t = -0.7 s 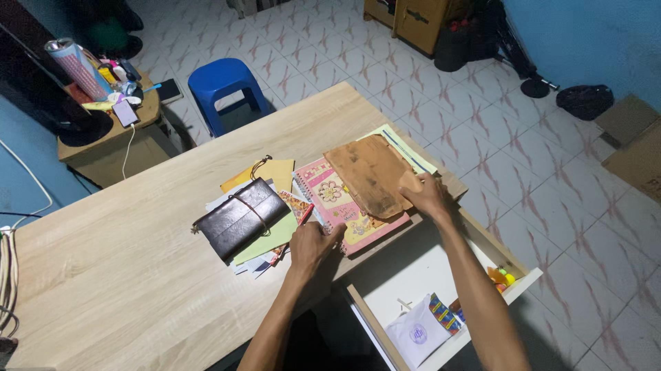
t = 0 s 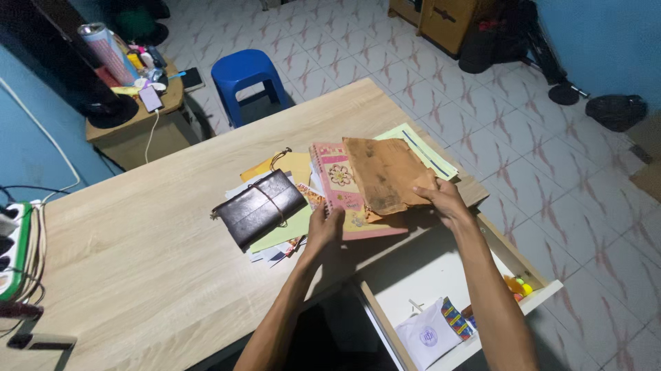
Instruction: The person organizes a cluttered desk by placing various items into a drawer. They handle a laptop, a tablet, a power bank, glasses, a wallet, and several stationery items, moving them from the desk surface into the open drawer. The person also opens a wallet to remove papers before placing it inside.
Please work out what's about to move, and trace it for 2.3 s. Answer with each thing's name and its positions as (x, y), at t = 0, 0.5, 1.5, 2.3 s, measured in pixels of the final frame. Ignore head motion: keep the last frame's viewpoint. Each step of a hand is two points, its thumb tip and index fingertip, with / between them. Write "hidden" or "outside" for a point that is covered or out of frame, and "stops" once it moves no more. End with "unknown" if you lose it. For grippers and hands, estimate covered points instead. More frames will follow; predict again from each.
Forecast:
pink spiral notebook with brown envelope: (370, 185) (273, 203) (190, 214) (161, 244)
grey plastic mailer bag: hidden (413, 278) (413, 278) (432, 282)
blue and white leaflet: hidden (351, 174) (343, 187) (347, 191)
left hand: (340, 207)/(340, 207) (254, 226)/(244, 217) (177, 246)/(165, 237) (319, 260)/(317, 242)
right hand: (414, 189)/(416, 185) (321, 220)/(329, 195) (358, 201)/(352, 196) (442, 267)/(449, 227)

